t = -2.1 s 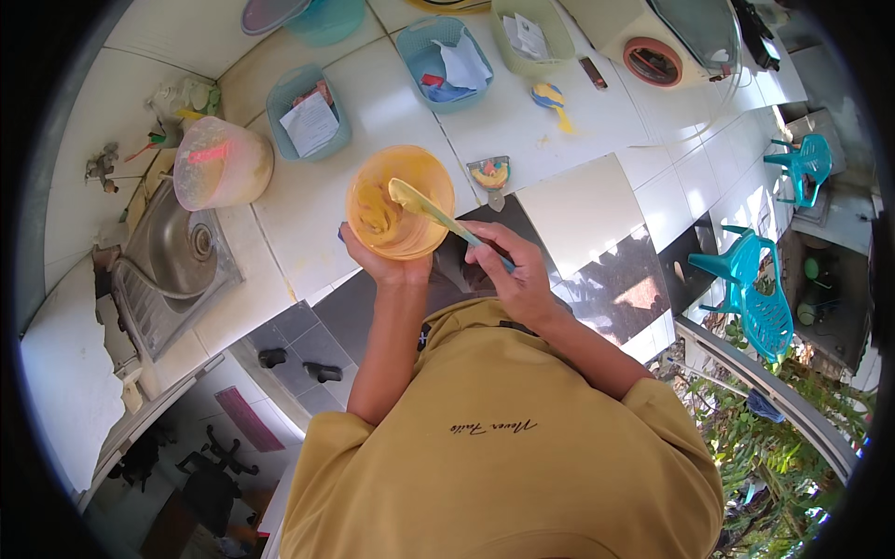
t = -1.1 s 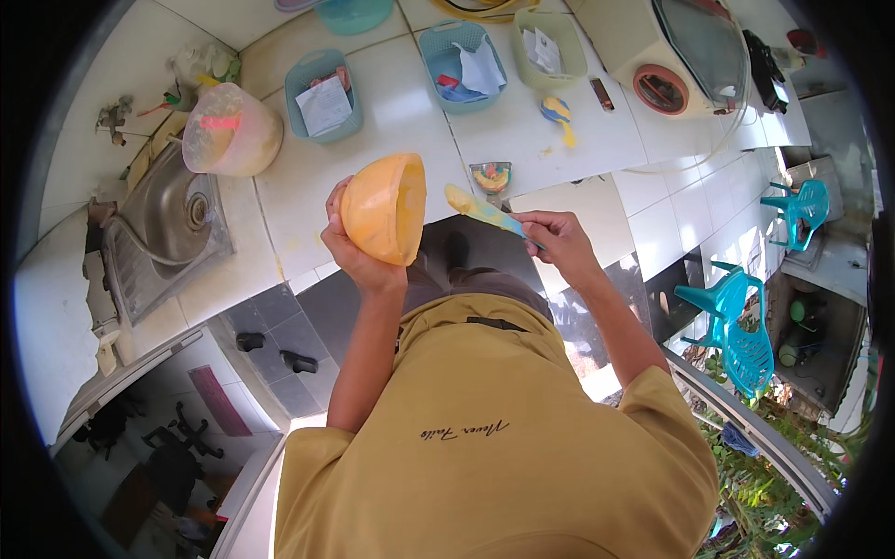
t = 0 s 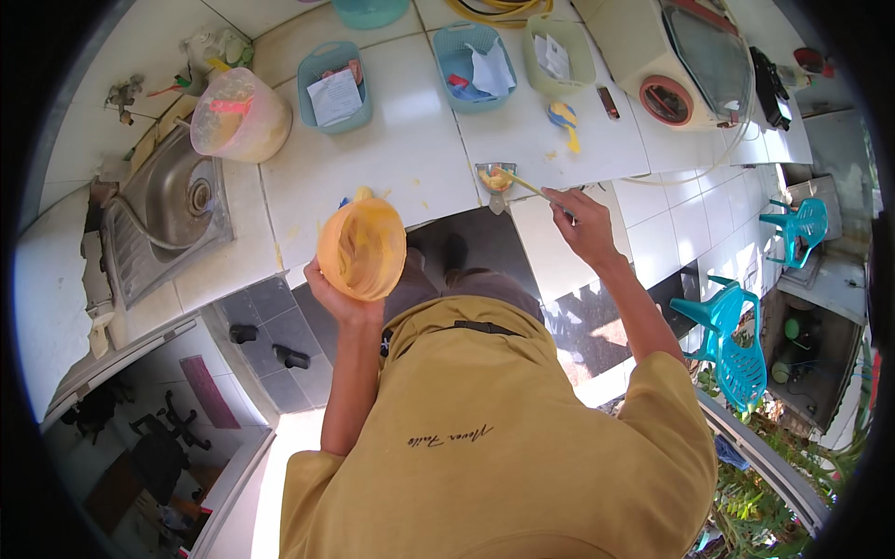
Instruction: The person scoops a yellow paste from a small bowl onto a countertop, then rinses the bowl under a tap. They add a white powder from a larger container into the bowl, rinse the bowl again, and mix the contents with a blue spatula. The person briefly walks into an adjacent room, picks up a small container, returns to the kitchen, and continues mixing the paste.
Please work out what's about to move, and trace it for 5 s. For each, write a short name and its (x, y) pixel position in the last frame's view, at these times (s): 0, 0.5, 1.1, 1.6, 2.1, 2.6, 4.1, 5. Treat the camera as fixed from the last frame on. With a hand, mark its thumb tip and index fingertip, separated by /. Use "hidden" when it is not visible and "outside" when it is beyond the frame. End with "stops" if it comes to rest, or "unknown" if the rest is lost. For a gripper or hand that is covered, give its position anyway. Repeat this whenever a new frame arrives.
orange mixing bowl: (362, 249) (389, 223) (361, 247) (358, 253) (351, 261) (360, 261) (359, 178) (367, 172)
blue spatula: (536, 191) (440, 249) (407, 271) (405, 276) (399, 283) (408, 283) (415, 189) (488, 239)
left hand: (318, 253)/(337, 221) (356, 213)/(392, 184) (331, 235)/(362, 208) (332, 239)/(360, 212) (324, 246)/(353, 219) (330, 247)/(359, 221) (286, 159)/(341, 112) (325, 184)/(346, 147)
right hand: (557, 210)/(546, 190) (527, 207)/(519, 207) (499, 201)/(490, 212) (501, 204)/(492, 212) (499, 206)/(491, 214) (503, 207)/(495, 219) (452, 202)/(435, 184) (516, 262)/(504, 231)

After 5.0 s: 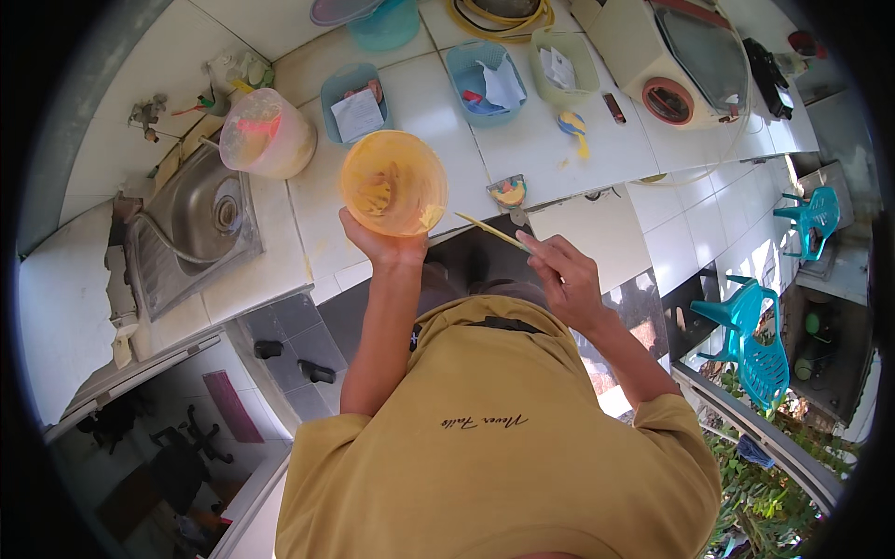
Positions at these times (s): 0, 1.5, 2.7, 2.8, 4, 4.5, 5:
orange mixing bowl: (393, 183) (389, 243) stops
blue spatula: (509, 240) (544, 201) (549, 196) (552, 197) (435, 267) (434, 273) (433, 274)
left hand: (354, 195)/(371, 161) (348, 248)/(364, 219) (351, 255)/(367, 225) (351, 255)/(367, 225) (374, 234)/(404, 209) (371, 239)/(403, 214) (369, 240)/(400, 216)
right hand: (536, 262)/(523, 232) (564, 222)/(558, 206) (577, 213)/(561, 199) (577, 213)/(562, 198) (516, 214)/(509, 221) stops

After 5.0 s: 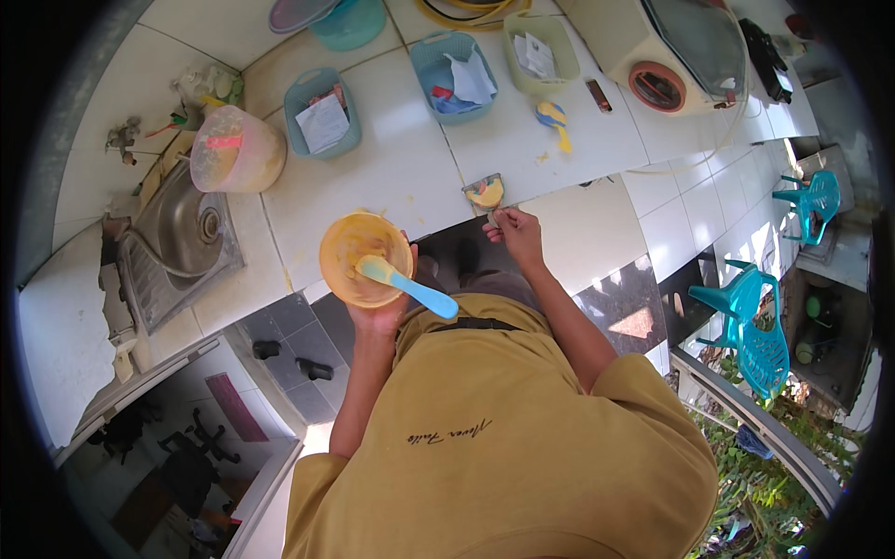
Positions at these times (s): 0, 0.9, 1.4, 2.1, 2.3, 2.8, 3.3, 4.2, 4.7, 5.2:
orange mixing bowl: (366, 260) (407, 207) (375, 165) (354, 170) (352, 174) (339, 167) (336, 188) (326, 169) (329, 176) (346, 169)
blue spatula: (407, 285) (426, 150) (415, 202) (393, 149) (381, 154) (408, 133) (358, 251) (392, 208) (474, 183) (502, 194)
left hand: (340, 255)/(370, 228) (360, 183)/(395, 165) (326, 165)/(358, 134) (294, 161)/(333, 121) (289, 167)/(327, 127) (270, 170)/(308, 120) (274, 192)/(306, 147) (278, 178)/(306, 137) (260, 184)/(293, 134) (289, 185)/(305, 157)
right hand: (496, 211)/(489, 217) (490, 153)/(472, 138) (448, 210)/(443, 207) (461, 176)/(408, 153) (450, 180)/(401, 155) (450, 163)/(437, 135) (383, 248)/(366, 251) (422, 229)/(410, 197) (513, 195)/(500, 175) (523, 203)/(515, 197)

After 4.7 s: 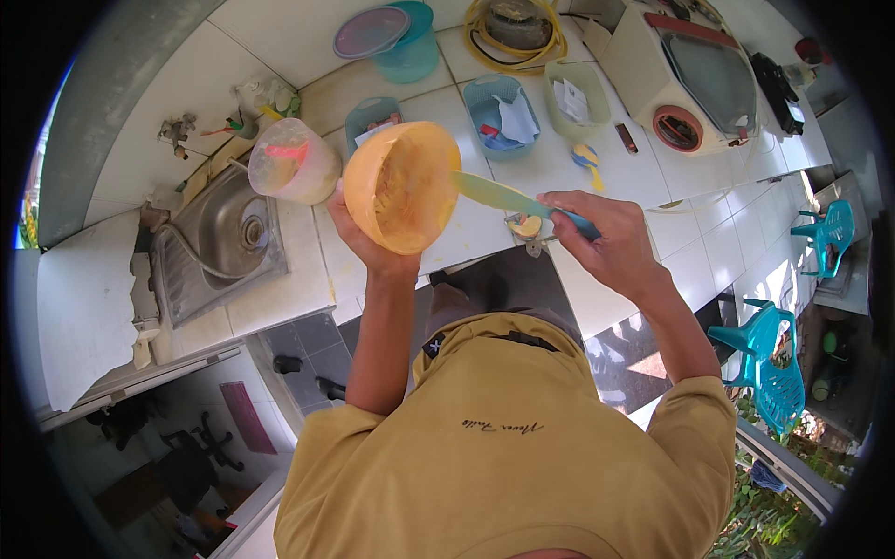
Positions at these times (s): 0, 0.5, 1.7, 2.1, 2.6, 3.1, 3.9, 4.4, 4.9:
orange mixing bowl: (401, 187) (420, 184) (371, 248) (366, 258) (360, 270) (364, 268) (350, 254) (272, 263) (282, 237)
blue spatula: (529, 205) (547, 221) (553, 234) (548, 233) (542, 231) (549, 234) (340, 268) (287, 273) (292, 254)
left hand: (337, 185)/(372, 145) (362, 191)/(376, 169) (318, 262)/(331, 236) (318, 273)/(330, 249) (317, 285)/(330, 261) (320, 284)/(333, 259) (353, 260)/(367, 233) (290, 263)/(304, 240) (299, 242)/(320, 226)
right hand: (560, 218)/(551, 200) (565, 231)/(557, 225) (582, 248)/(569, 233) (574, 245)/(559, 230) (572, 243)/(555, 228) (580, 248)/(565, 232) (396, 267)/(389, 247) (294, 154)/(300, 135) (296, 153)/(305, 147)

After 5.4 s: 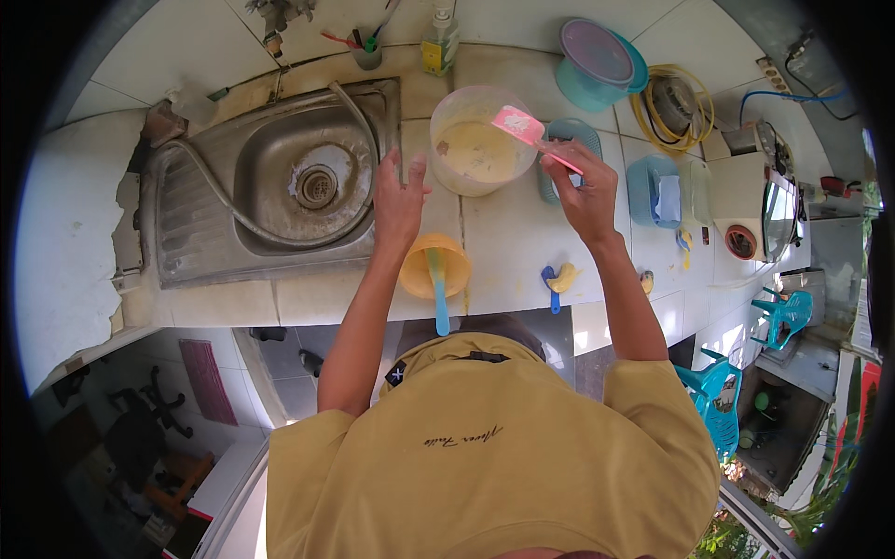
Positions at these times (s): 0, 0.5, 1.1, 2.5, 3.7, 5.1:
orange mixing bowl: (435, 267) (442, 269) (426, 251) (284, 148) stops
blue spatula: (439, 292) (450, 298) (474, 292) (306, 113) (312, 109) (313, 73)
pink measuring scoop: (531, 136) (494, 224) (487, 220) stops
left hand: (412, 170)/(393, 158) (432, 262)/(422, 238) (391, 249)/(403, 248) outside (316, 133)/(325, 148) (323, 94)/(347, 94)
right hand: (555, 162)/(551, 153) (529, 233)/(523, 230) (476, 278)/(491, 277) (305, 81)/(309, 76) (324, 91)/(318, 100) (320, 62)/(321, 77)

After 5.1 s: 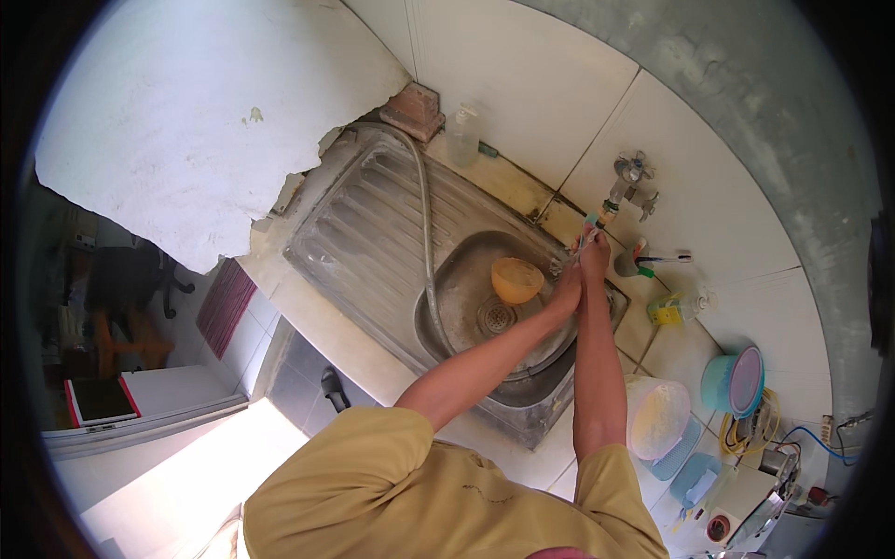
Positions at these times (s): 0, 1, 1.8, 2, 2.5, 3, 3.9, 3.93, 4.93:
orange mixing bowl: (516, 279) (519, 282) (535, 288) (536, 283) (517, 289) (524, 282) (517, 284) (516, 281) (532, 295)
blue spatula: (585, 238) (626, 336) stops
left hand: (572, 256)/(584, 270) (495, 266)/(524, 274) (529, 282)/(534, 277) (528, 271)/(529, 273) (496, 274)/(514, 276) (506, 270)/(520, 274) (500, 259)/(520, 266) (501, 258)/(520, 264) (537, 266)/(541, 275)
right hand: (590, 225)/(577, 234) (515, 317)/(512, 298) (540, 287)/(535, 295) (526, 288)/(523, 286) (488, 317)/(488, 292) (507, 310)/(499, 290) (504, 321)/(500, 296) (496, 320)/(495, 293) (542, 286)/(532, 286)

